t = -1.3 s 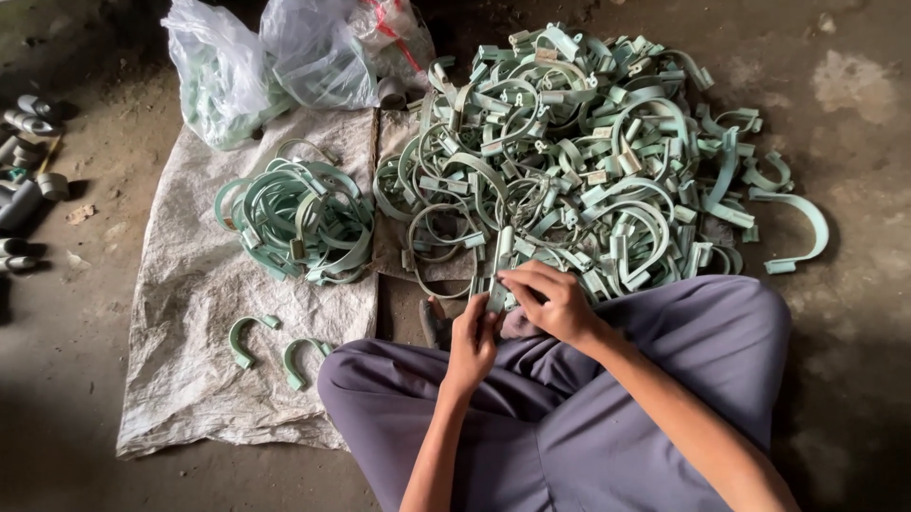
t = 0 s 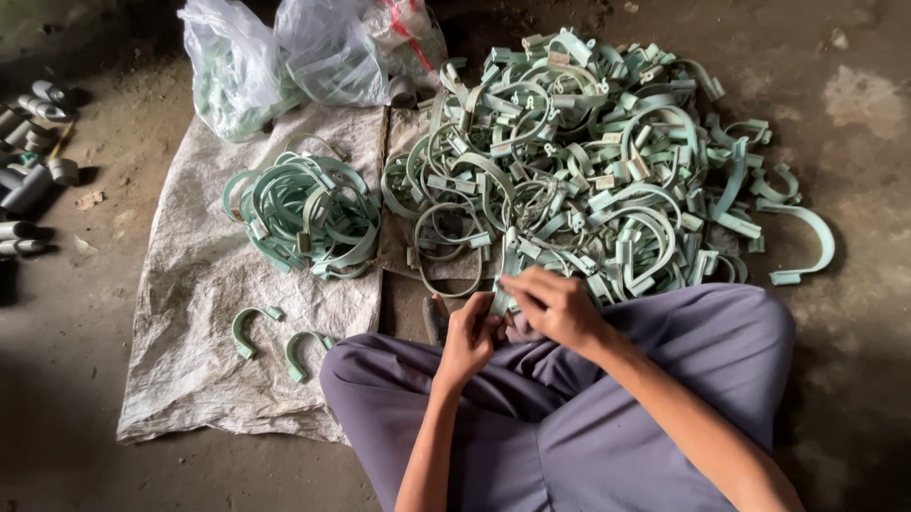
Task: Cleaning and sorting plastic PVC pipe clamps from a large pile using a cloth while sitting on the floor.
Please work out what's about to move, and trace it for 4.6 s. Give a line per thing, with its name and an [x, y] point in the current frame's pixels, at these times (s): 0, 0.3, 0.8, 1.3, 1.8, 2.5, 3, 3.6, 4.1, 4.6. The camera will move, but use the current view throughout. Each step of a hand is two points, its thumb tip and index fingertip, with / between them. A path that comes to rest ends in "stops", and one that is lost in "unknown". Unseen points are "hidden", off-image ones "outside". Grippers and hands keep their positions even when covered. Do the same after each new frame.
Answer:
pale green U-shaped pipe clamp: [507, 270] [510, 288] [500, 277] [504, 278] [502, 302] [492, 278] [505, 281] [495, 283] [507, 288] [477, 275]
small dark scraping tool: [528, 297] [542, 284] [532, 311] [531, 295] [550, 280] [551, 290] [520, 319] [532, 308] [530, 325] [532, 318]
left hand: [496, 313]/[502, 315] [499, 317]/[508, 294] [507, 321]/[504, 305] [500, 317]/[498, 308] [510, 332]/[484, 265] [505, 310]/[497, 281] [493, 310]/[499, 291] [489, 298]/[493, 280] [497, 305]/[502, 288] [479, 293]/[482, 274]
right hand: [511, 291]/[497, 287] [519, 272]/[513, 268] [511, 304]/[504, 298] [505, 294]/[495, 290] [531, 276]/[527, 271] [526, 282]/[520, 276] [504, 305]/[495, 305] [511, 301]/[503, 299] [511, 324]/[507, 329] [505, 319]/[496, 322]

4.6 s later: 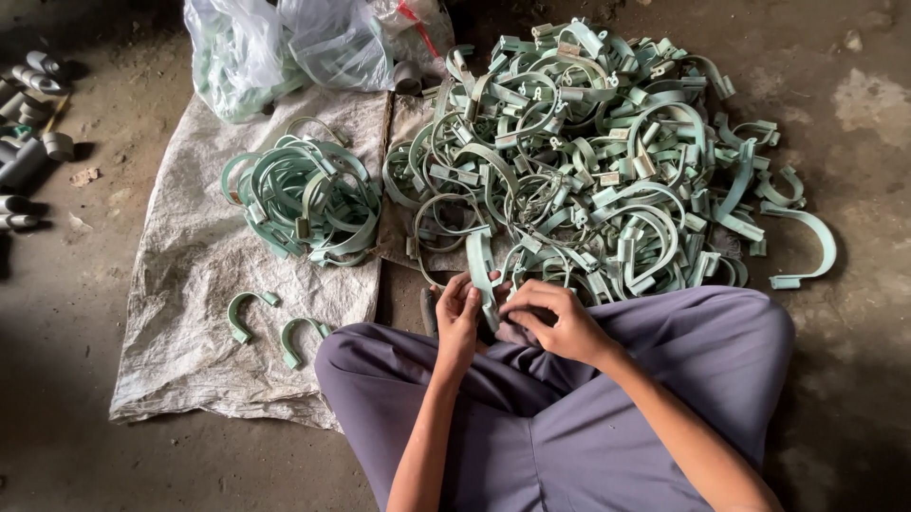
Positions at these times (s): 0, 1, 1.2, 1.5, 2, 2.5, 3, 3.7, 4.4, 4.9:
pale green U-shaped pipe clamp: [480, 267] [431, 257] [437, 257] [445, 257] [446, 257] [439, 253] [438, 251] [550, 287] [489, 282] [471, 291]
small dark scraping tool: [535, 313] [503, 332] [508, 320] [494, 316] [502, 321] [505, 323] [514, 310] [582, 266] [530, 312] [596, 261]
left hand: [482, 286]/[486, 266] [429, 282]/[432, 267] [438, 284]/[441, 272] [451, 288]/[454, 276] [451, 291]/[454, 278] [443, 288]/[445, 274] [445, 283]/[450, 269] [513, 318]/[532, 308] [481, 292]/[499, 290] [509, 307]/[507, 295]
right hand: [508, 313]/[499, 315] [483, 327]/[480, 321] [488, 314]/[484, 307] [478, 320]/[468, 313] [484, 311]/[479, 306] [487, 312]/[482, 314] [500, 304]/[496, 306] [558, 266]/[557, 248] [512, 314]/[522, 302] [596, 246]/[597, 253]

